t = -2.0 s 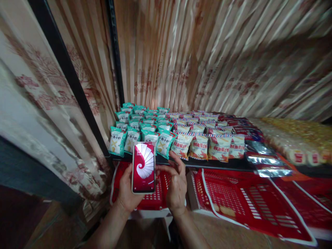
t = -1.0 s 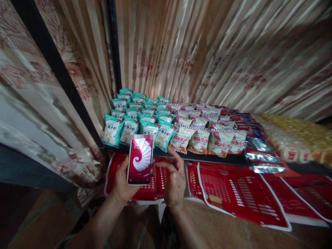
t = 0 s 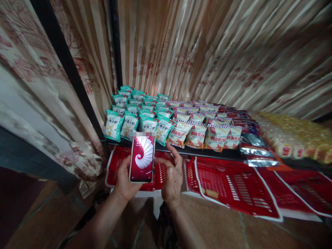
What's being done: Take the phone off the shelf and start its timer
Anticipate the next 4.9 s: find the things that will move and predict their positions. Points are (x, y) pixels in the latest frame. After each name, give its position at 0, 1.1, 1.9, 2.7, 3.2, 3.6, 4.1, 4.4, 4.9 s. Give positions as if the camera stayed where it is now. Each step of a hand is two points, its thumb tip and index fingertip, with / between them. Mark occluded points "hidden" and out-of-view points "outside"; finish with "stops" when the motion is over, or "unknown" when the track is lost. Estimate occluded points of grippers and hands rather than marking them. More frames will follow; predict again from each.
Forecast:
smartphone: (142, 158) (145, 153) (142, 156) (139, 153) (138, 149) (137, 146) (137, 146) (139, 149) (142, 156)
left hand: (134, 155)/(143, 152) (137, 150)/(145, 148) (133, 152)/(145, 148) (129, 150)/(142, 145) (129, 146)/(141, 141) (128, 144)/(141, 139) (129, 144)/(141, 139) (130, 146)/(143, 141) (133, 153)/(145, 148)
right hand: (170, 168)/(155, 161) (165, 153)/(173, 137) (172, 161)/(172, 144) (172, 160)/(169, 145) (170, 155)/(167, 141) (168, 153)/(164, 139) (168, 153)/(164, 141) (169, 156)/(165, 143) (173, 164)/(167, 150)

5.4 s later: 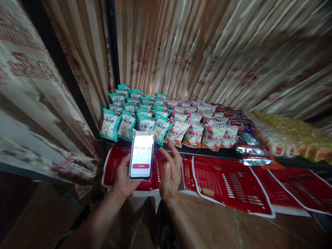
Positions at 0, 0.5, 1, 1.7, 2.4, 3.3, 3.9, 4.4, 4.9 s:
smartphone: (142, 157) (141, 153) (142, 150) (143, 153) (143, 160) (144, 154) (143, 150) (143, 153) (142, 160)
left hand: (133, 154)/(143, 150) (132, 150)/(142, 147) (133, 147)/(142, 145) (135, 150)/(144, 148) (134, 158)/(144, 156) (136, 152)/(144, 151) (134, 148)/(143, 147) (134, 153)/(143, 151) (133, 159)/(141, 156)
right hand: (168, 164)/(161, 150) (161, 160)/(152, 150) (156, 155)/(148, 147) (159, 160)/(149, 151) (157, 171)/(146, 161) (150, 160)/(144, 149) (142, 156)/(138, 144) (140, 164)/(136, 151) (142, 171)/(138, 157)

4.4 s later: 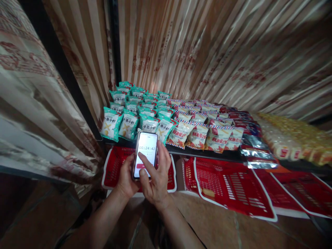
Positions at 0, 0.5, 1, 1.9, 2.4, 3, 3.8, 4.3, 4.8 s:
smartphone: (146, 156) (144, 163) (144, 161) (148, 156) (155, 157) (156, 158) (160, 154) stops
left hand: (136, 155)/(145, 153) (135, 163)/(144, 159) (132, 162)/(142, 158) (140, 154)/(149, 152) (146, 155)/(155, 155) (147, 154)/(157, 155) (153, 150)/(161, 152) stops
right hand: (143, 169)/(139, 155) (146, 177)/(142, 162) (142, 177)/(136, 163) (149, 164)/(141, 158) (157, 165)/(150, 157) (155, 166)/(149, 158) (163, 157)/(157, 152) (166, 152)/(160, 146) (166, 152)/(159, 148)

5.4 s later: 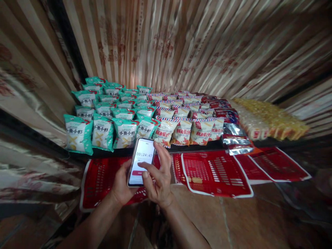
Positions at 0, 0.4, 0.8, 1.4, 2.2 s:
smartphone: (142, 163) (139, 169) (137, 173) (139, 165) (138, 164)
left hand: (134, 161)/(142, 160) (130, 169)/(138, 167) (128, 172)/(136, 170) (131, 163)/(138, 160) (130, 163)/(137, 161)
right hand: (147, 171)/(140, 165) (141, 184)/(134, 176) (138, 191)/(130, 179) (138, 174)/(132, 162) (139, 174)/(133, 165)

